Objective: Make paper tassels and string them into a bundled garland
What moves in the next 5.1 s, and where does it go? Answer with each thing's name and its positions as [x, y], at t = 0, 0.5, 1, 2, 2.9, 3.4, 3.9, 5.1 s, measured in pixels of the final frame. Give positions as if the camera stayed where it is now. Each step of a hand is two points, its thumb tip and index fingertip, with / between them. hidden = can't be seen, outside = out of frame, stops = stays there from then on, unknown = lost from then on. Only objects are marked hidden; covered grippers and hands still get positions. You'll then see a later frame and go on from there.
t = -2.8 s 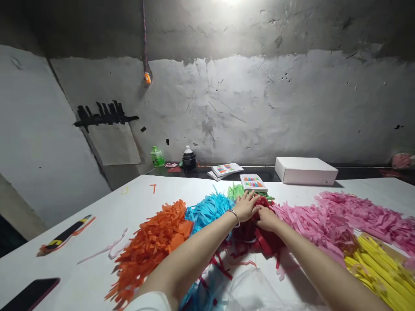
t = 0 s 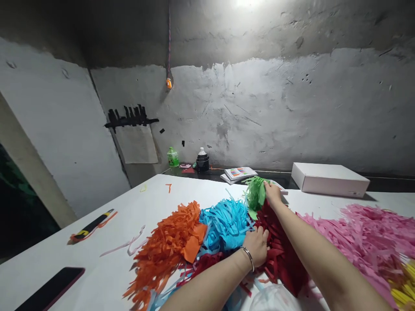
green fringed paper stack: [256, 194] [296, 181] hidden hidden hidden hidden hidden outside
red fringed paper stack: [279, 246] [279, 242] [283, 242] stops
left hand: [271, 248]/[268, 234] [268, 244]/[266, 234] [341, 266]/[328, 248] unknown
right hand: [260, 185]/[263, 183] [309, 154]/[307, 160] unknown

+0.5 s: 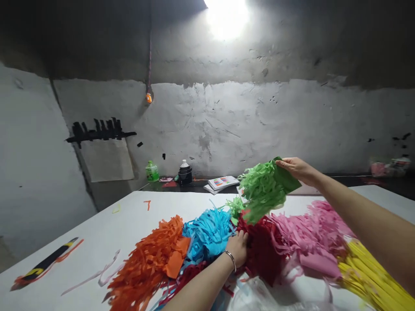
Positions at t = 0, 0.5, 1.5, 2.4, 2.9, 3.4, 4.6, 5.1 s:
green fringed paper stack: [267, 187] outside hidden outside outside outside [341, 306] outside
left hand: [249, 248]/[248, 239] [295, 249]/[289, 238] unknown
right hand: [273, 163]/[272, 168] outside unknown

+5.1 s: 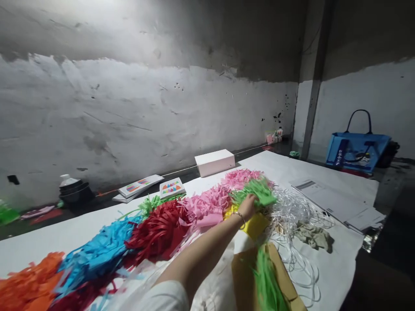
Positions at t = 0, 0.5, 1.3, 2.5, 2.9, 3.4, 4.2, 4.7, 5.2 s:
green fringed paper stack: [257, 193] [258, 203] stops
left hand: [264, 198]/[264, 196] [246, 304]/[256, 291] outside outside outside outside outside outside outside

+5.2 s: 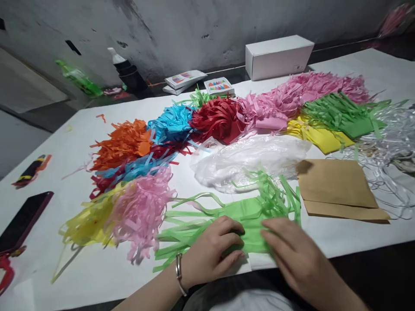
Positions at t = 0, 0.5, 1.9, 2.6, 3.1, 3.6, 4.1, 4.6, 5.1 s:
green fringed tassel sheet: [250, 225] [252, 224] [250, 223] [245, 218] [246, 224] [246, 226] [243, 225] [240, 225] [237, 226]
left hand: [241, 253]/[245, 251] [241, 253]/[245, 249] [240, 234]/[246, 239] [227, 209]/[225, 217] [235, 222]/[234, 212] [231, 228]/[231, 231] [225, 216]/[221, 225] [230, 222]/[229, 222] [230, 223]/[228, 227]
right hand: [275, 243]/[260, 236] [301, 214]/[293, 203] [270, 235]/[256, 233] [263, 201]/[260, 204] [262, 220]/[255, 225] [271, 219]/[263, 222] [259, 208]/[258, 212] [249, 218]/[246, 223] [250, 221]/[248, 228]

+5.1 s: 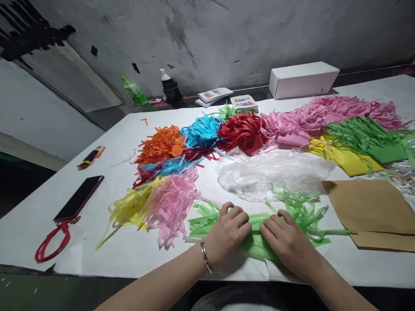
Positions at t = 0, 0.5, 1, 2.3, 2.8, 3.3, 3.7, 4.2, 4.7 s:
green fringed tassel sheet: [256, 232] [257, 234] [254, 234] [257, 231] [275, 215] [293, 223] [290, 231] [265, 217] [254, 206]
left hand: [249, 227]/[247, 232] [241, 220]/[239, 224] [249, 226]/[247, 228] [251, 223]/[246, 225] [259, 243]/[268, 231] [258, 232]/[264, 230] [309, 212]/[295, 214] [280, 198]/[270, 201] [256, 172]/[255, 160]
right hand: [270, 229]/[266, 236] [275, 216]/[277, 225] [262, 223]/[260, 235] [261, 225]/[255, 231] [329, 190]/[320, 186] outside [304, 213]/[302, 205] [276, 205]/[271, 197] [283, 181]/[277, 190]

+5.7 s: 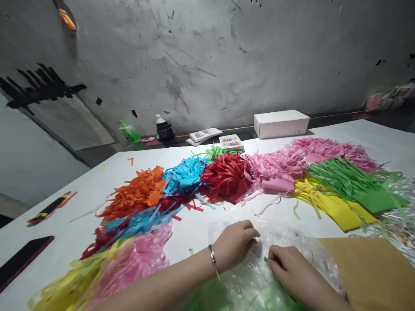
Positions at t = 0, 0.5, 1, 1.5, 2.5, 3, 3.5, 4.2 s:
green fringed tassel sheet: [250, 298] [257, 297] [262, 294] [261, 293] [266, 278] [266, 279] [263, 283] [258, 295]
left hand: [251, 243]/[257, 243] [253, 241]/[258, 244] [261, 247]/[258, 248] [263, 252]/[265, 253] [255, 249]/[259, 254] [252, 254]/[258, 257] [248, 259]/[255, 260] [250, 260]/[256, 260]
right hand: [274, 259]/[273, 272] [269, 250]/[270, 263] [263, 250]/[262, 262] [264, 253]/[265, 266] [263, 251]/[266, 268] [264, 254]/[261, 265] [261, 259]/[254, 261] [260, 257]/[258, 267]

